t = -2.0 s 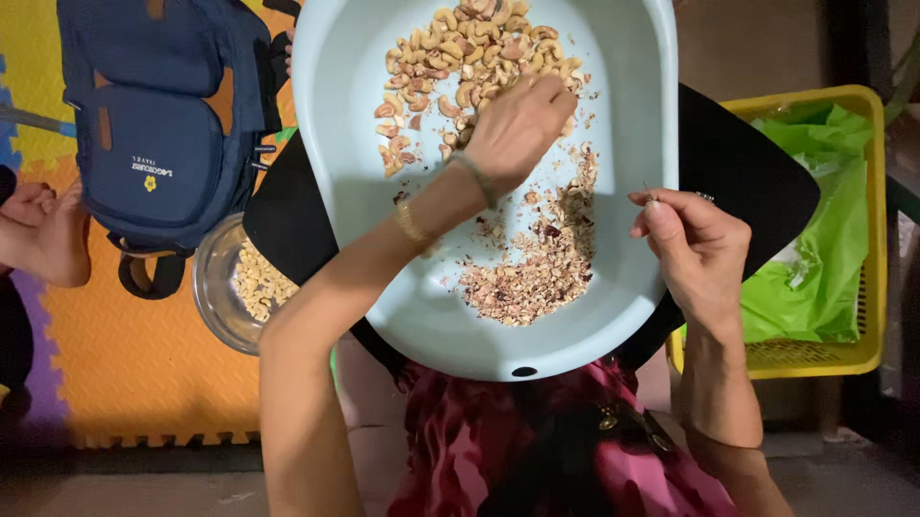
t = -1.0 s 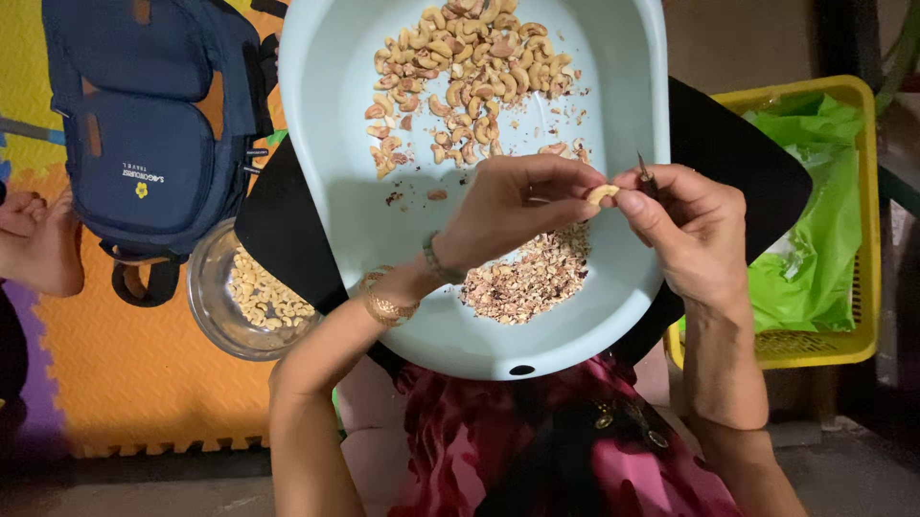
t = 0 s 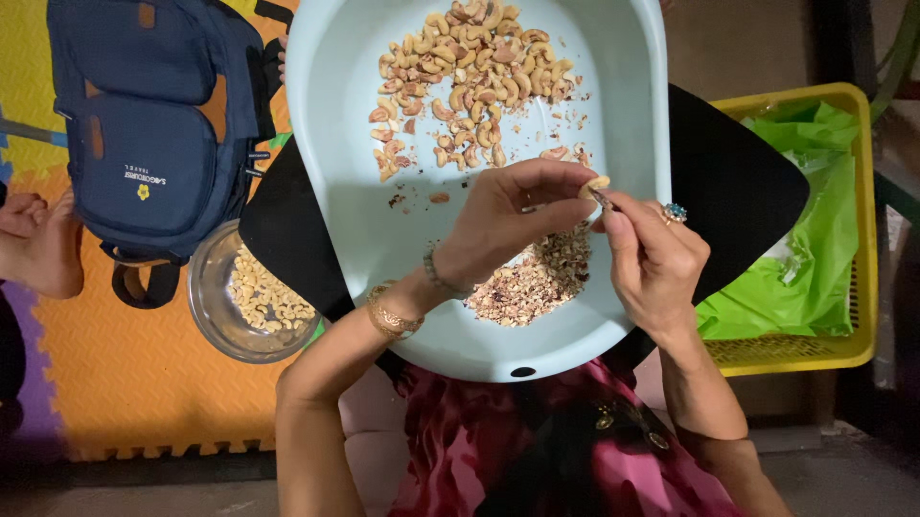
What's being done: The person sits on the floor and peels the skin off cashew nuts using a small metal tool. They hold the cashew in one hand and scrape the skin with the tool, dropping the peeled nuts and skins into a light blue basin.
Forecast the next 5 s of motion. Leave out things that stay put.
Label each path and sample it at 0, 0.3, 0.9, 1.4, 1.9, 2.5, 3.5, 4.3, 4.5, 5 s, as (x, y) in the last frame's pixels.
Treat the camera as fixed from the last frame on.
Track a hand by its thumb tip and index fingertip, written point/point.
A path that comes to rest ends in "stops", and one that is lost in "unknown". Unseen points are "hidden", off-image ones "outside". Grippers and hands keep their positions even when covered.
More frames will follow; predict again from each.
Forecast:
small metal peeling knife: (609, 205) (607, 201) (627, 177) (606, 192) (639, 195) (637, 201) (610, 180) (568, 174) (559, 177) (535, 201)
cashew nut: (595, 187) (592, 187) (581, 181) (577, 184) hidden hidden hidden hidden hidden hidden
cashew nut: hidden hidden hidden hidden hidden hidden (533, 135) (531, 191) (525, 189) (514, 177)
left hand: (589, 210)/(596, 179) (588, 210)/(591, 181) (566, 198)/(583, 172) (558, 184)/(587, 176) (236, 254)/(224, 242) (366, 136)/(370, 140) (526, 136)/(525, 146) (524, 211)/(535, 181) (519, 210)/(530, 177) (512, 201)/(515, 163)
right hand: (607, 211)/(596, 195) (612, 208)/(604, 188) (632, 186)/(622, 169) (617, 199)/(599, 187) (627, 204)/(629, 190) (619, 206)/(622, 191) (595, 193)/(601, 173) (545, 181)/(548, 171) (540, 185)/(542, 174) (542, 200)/(526, 191)

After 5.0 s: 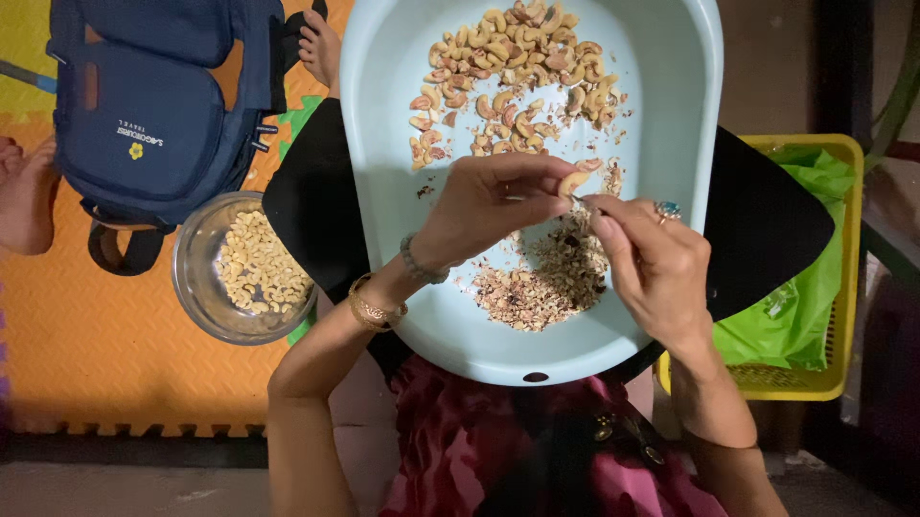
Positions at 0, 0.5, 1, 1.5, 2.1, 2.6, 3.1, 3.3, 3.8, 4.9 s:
small metal peeling knife: (589, 208) (587, 213) (584, 213) (586, 207) (585, 211) (614, 183) (590, 204) (589, 207) (597, 203) (568, 184)
cashew nut: (571, 182) (569, 186) (566, 189) (564, 198) (565, 187) (566, 184) (569, 184) (566, 185) (567, 179) (554, 164)
left hand: (566, 206)/(574, 168) (558, 207)/(566, 174) (562, 215)/(568, 188) (562, 214)/(566, 192) (559, 211)/(560, 184) (562, 210)/(569, 185) (562, 209)/(566, 182) (560, 210)/(559, 183) (554, 203)/(568, 167) (549, 191)/(560, 150)
right hand: (599, 208)/(581, 197) (591, 220)/(578, 201) (590, 220)/(578, 213) (590, 213)/(582, 208) (586, 212)/(576, 203) (620, 192)/(607, 183) (592, 209)/(581, 197) (591, 211)/(583, 199) (603, 206)/(587, 198) (579, 194)/(563, 189)

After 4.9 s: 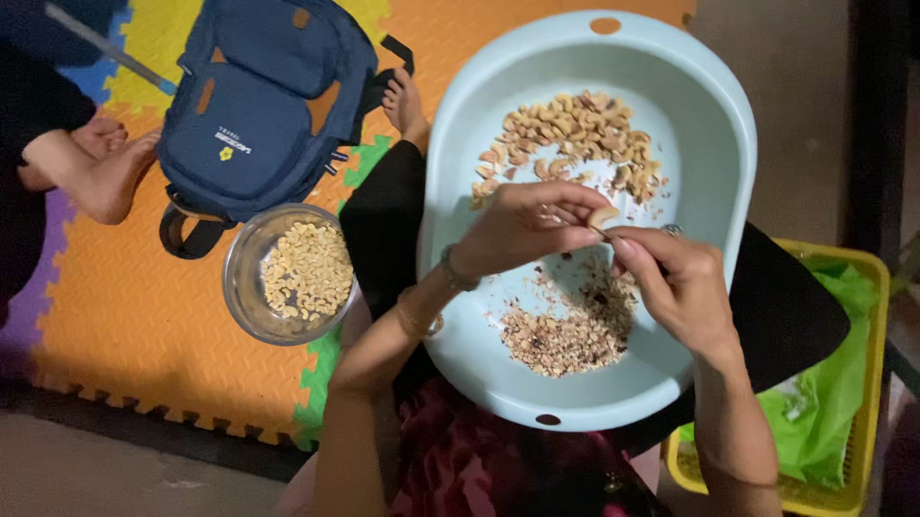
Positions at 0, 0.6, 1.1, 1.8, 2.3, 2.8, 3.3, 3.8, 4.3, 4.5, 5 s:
small metal peeling knife: (609, 237) (680, 264) (713, 242) (619, 188) (631, 190) (629, 186) (612, 200) (603, 216) (597, 221) (600, 219) (597, 213)
cashew nut: (601, 217) (675, 243) (684, 228) (578, 197) (595, 205) (596, 194) (567, 185) (581, 196) stops
left hand: (593, 239)/(607, 207) (659, 264)/(680, 230) (667, 242)/(693, 217) (571, 226)/(584, 182) (589, 227)/(602, 186) (588, 214)/(604, 182) (557, 202)/(574, 167) (572, 216)/(589, 176) (574, 216)/(590, 181) stops
right hand: (619, 246)/(604, 241) (689, 267)/(671, 262) (729, 243)/(717, 232) (593, 196)/(594, 180) (605, 196)/(614, 184) (613, 189)/(616, 179) (630, 209)/(607, 195) (609, 227)/(593, 208) (610, 227)/(593, 211) (609, 223)/(598, 208) (613, 220)/(600, 208)

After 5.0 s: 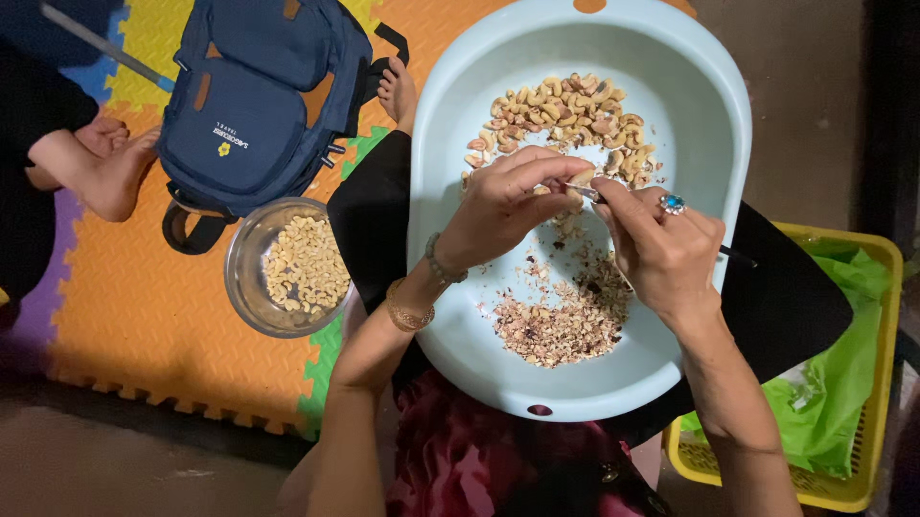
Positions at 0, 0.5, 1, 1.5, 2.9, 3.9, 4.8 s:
small metal peeling knife: (595, 197) (602, 200) (597, 203) (598, 197) (622, 195) (643, 172) (636, 186)
cashew nut: (579, 181) (572, 180) (575, 183) (574, 182) (584, 193) (617, 179) (608, 176)
left hand: (577, 200)/(589, 163) (560, 201)/(578, 162) (565, 203)/(582, 164) (564, 203)/(582, 166) (570, 196)/(591, 188) (601, 196)/(625, 167) (602, 185)/(600, 161)
right hand: (611, 204)/(598, 192) (614, 205)/(596, 189) (606, 211)/(596, 195) (610, 202)/(599, 187) (595, 195)/(595, 180) (639, 182)/(640, 158) (647, 191)/(626, 175)

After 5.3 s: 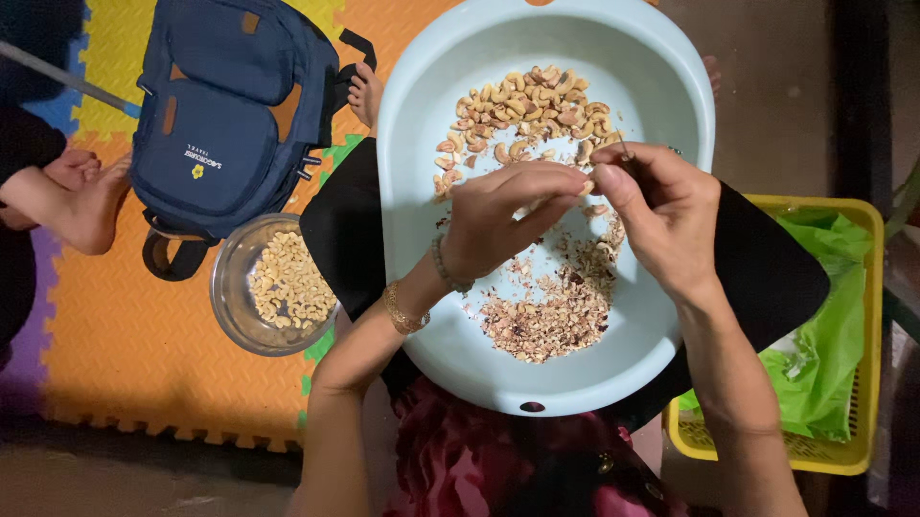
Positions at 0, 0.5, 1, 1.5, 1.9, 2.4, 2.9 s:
small metal peeling knife: (627, 158) (615, 164) (590, 188) (587, 183) (622, 175) (616, 176) (601, 188)
cashew nut: (586, 185) (569, 173) (563, 175) (558, 178) (580, 175) (576, 193) (565, 171)
left hand: (576, 200)/(588, 183) (561, 187)/(564, 164) (570, 190)/(565, 181) (562, 190)/(555, 187) (574, 198)/(574, 189) (568, 209)/(576, 180) (570, 196)/(569, 157)
right hand: (600, 167)/(595, 153) (616, 167)/(606, 143) (599, 194)/(579, 173) (593, 193)/(584, 171) (585, 177)/(594, 158) (589, 180)/(585, 176) (599, 189)/(584, 172)

